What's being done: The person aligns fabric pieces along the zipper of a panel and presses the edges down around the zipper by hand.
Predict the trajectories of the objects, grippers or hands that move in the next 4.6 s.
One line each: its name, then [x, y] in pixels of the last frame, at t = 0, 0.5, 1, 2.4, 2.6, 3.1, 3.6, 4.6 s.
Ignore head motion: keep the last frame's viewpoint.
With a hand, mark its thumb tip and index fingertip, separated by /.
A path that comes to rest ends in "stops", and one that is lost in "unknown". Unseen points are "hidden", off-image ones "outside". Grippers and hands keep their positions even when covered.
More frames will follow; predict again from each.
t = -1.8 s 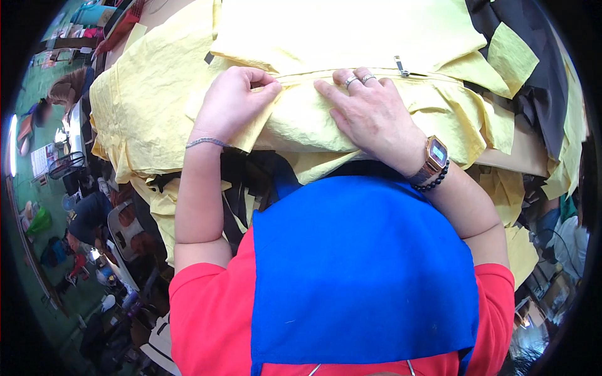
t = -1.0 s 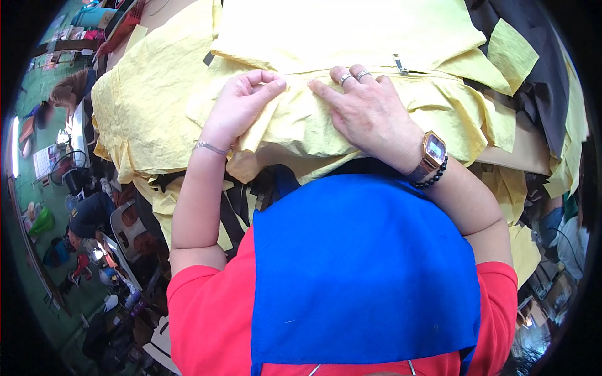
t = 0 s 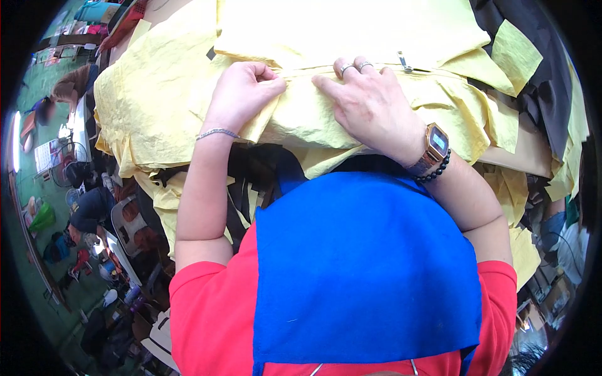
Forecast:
yellow fabric panel with zipper: [348, 70] [348, 66] [345, 68] [386, 103] [393, 113] [394, 100] [311, 133] [179, 226]
left hand: [281, 83]/[273, 87] [266, 88]/[262, 92] [259, 86]/[249, 84] [257, 84]/[257, 72] [256, 83]/[256, 72] [364, 82]/[363, 47] [344, 108]/[339, 97] [191, 180]/[179, 185]
right hand: [343, 102]/[317, 74] [325, 100]/[298, 78] [325, 101]/[302, 81] [336, 119]/[342, 66] [363, 126]/[375, 73] [400, 107]/[419, 67] [475, 96]/[481, 66] [445, 105]/[453, 82]

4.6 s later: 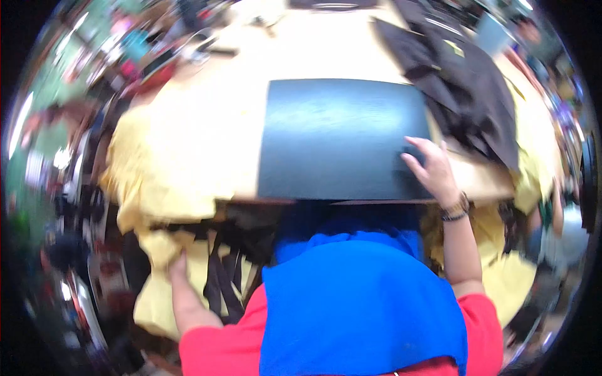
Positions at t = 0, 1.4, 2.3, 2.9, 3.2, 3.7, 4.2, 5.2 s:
yellow fabric panel with zipper: [169, 287] [140, 304] stops
dark panel with yellow zipper: hidden [464, 87] [393, 165] [333, 117] [334, 122] [341, 28] [345, 105] [334, 106]
yellow fabric piece: [174, 155] [174, 155] [174, 155] [174, 155] [174, 155] [174, 155] [174, 155] [188, 144]
left hand: [185, 249]/[170, 252] [327, 169]/[325, 152] [336, 144]/[342, 137] [299, 44]/[297, 42] [303, 50]/[293, 52] [238, 16]/[257, 3] [317, 166]/[306, 130] [161, 141]/[147, 138]
right hand: [406, 157]/[409, 141] [496, 74]/[492, 80] [463, 156]/[462, 132] [398, 28]/[397, 14] [359, 84]/[355, 68] [441, 23]/[425, 4] [386, 166]/[390, 134] [381, 170]/[385, 141]

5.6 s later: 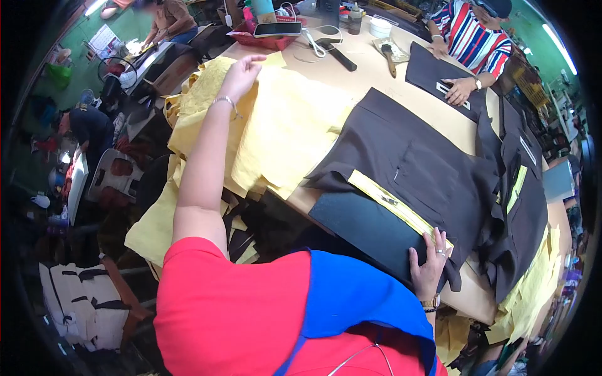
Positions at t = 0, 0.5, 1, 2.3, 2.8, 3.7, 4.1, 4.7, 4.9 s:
dark panel with yellow zipper: [409, 169] [413, 170] [421, 184] stops
yellow fabric piece: [277, 122] [314, 21] [429, 178] [480, 275] [474, 257] [473, 247] [472, 248] [470, 249] [479, 253]
left hand: [261, 69]/[263, 62] outside [496, 107]/[494, 93] [380, 218]/[394, 209] [391, 222]/[389, 220] [397, 211]/[390, 207] [397, 212]/[390, 208] [396, 211]/[390, 207] [403, 229]/[408, 219]
right hand: [414, 252]/[426, 234] [412, 251]/[426, 235] [497, 189]/[527, 172] [424, 246]/[427, 245] [425, 241]/[427, 241] [423, 232]/[426, 234] stops

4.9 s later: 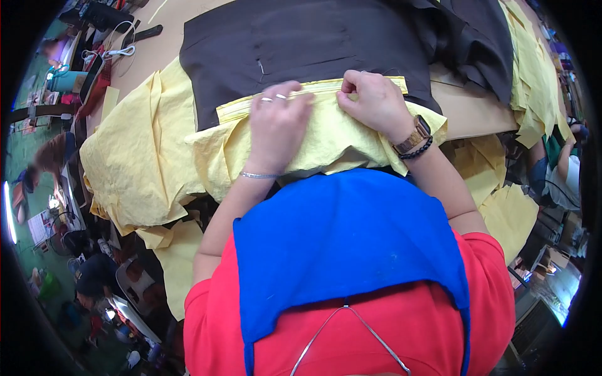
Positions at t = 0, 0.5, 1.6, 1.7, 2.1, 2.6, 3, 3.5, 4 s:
yellow fabric piece: [322, 134] [341, 132] [312, 133] [315, 132] [314, 131] [314, 128] [317, 129] stops
left hand: [313, 111]/[309, 97] [344, 135]/[332, 97] [373, 135]/[358, 91] [373, 136]/[360, 90] [377, 137]/[365, 90] [395, 133]/[383, 90] [392, 138]/[384, 90] stops
right hand: [340, 94]/[349, 92] [370, 93]/[374, 89] [389, 92]/[391, 89] [391, 92]/[394, 89] [391, 91]/[395, 88] [392, 91]/[395, 87] [404, 91]/[403, 91] [409, 90]/[391, 97] [397, 113]/[402, 116]

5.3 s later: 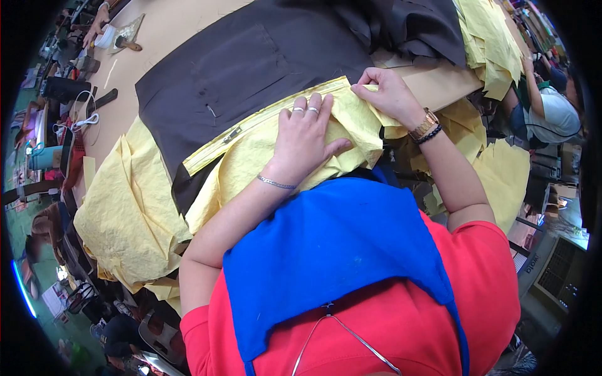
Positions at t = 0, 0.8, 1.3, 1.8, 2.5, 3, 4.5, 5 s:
yellow fabric piece: [275, 150] [274, 153] [292, 159] [268, 165] stops
left hand: [348, 143]/[328, 98] [348, 141]/[327, 97] [296, 145]/[283, 117] [237, 149]/[230, 148] [244, 143]/[234, 146] [247, 142]/[240, 140] [230, 145]/[226, 149] [223, 146]/[221, 148]
right hand: [354, 89]/[363, 90] [362, 103]/[352, 90] [355, 99]/[343, 90] [278, 151]/[261, 129] [276, 151]/[257, 128] [275, 150]/[261, 126] [273, 146]/[249, 130] [275, 145]/[250, 129]

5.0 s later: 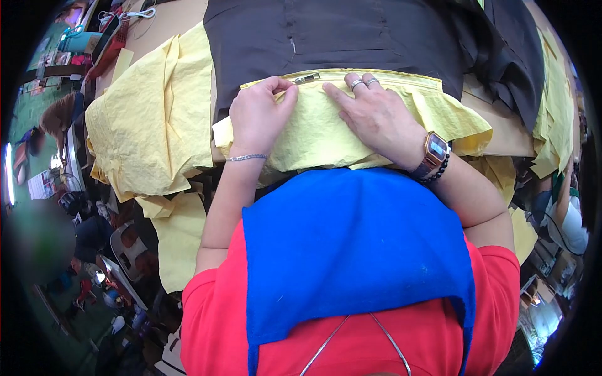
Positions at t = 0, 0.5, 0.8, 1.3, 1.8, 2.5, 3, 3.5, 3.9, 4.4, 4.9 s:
yellow fabric piece: [329, 127] [326, 133] [324, 133] [324, 133] [324, 134] [328, 136] [326, 136] [326, 135] [325, 135] [327, 135] [330, 141]
left hand: [293, 86]/[288, 87] [293, 89]/[286, 89] [275, 95]/[268, 96] [272, 92]/[266, 95] [273, 91]/[264, 92] [256, 106]/[254, 98] [249, 95]/[246, 96] [247, 98]/[243, 98] [244, 99]/[239, 98] [243, 98]/[238, 102] [246, 98]/[234, 96]
right hand: [348, 110]/[331, 83] [325, 118]/[313, 88] [320, 119]/[312, 87] [319, 121]/[309, 87] [319, 119]/[311, 87] [295, 122]/[286, 89] [295, 121]/[280, 91] [291, 121]/[275, 90] [291, 122]/[276, 91] [290, 122]/[276, 91] [270, 129]/[260, 95]

